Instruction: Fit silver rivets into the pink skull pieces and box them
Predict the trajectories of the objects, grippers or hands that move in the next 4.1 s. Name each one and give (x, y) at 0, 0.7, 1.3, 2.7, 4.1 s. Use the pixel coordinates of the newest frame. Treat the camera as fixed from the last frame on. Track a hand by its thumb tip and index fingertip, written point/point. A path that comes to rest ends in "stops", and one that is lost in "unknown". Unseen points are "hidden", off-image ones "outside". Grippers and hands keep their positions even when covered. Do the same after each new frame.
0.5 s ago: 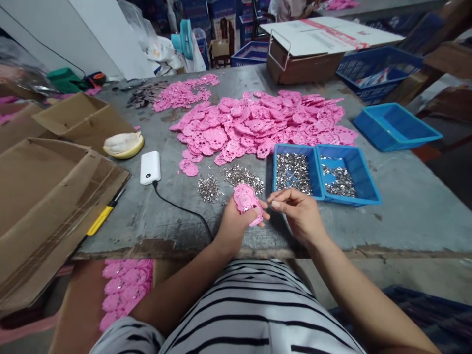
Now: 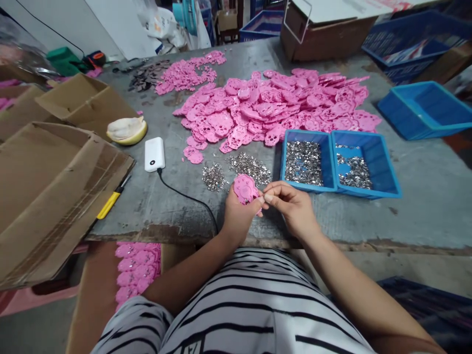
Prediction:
pink plastic skull piece: (246, 191) (246, 197) (239, 188) (252, 206) (244, 197)
left hand: (267, 198)/(254, 189) (269, 200)/(259, 193) (259, 197)/(246, 188) (240, 180)/(266, 193) (254, 208)/(247, 186)
right hand: (264, 195)/(266, 202) (261, 198)/(262, 201) (263, 196)/(265, 199) (256, 206)/(263, 214) (272, 192)/(272, 195)

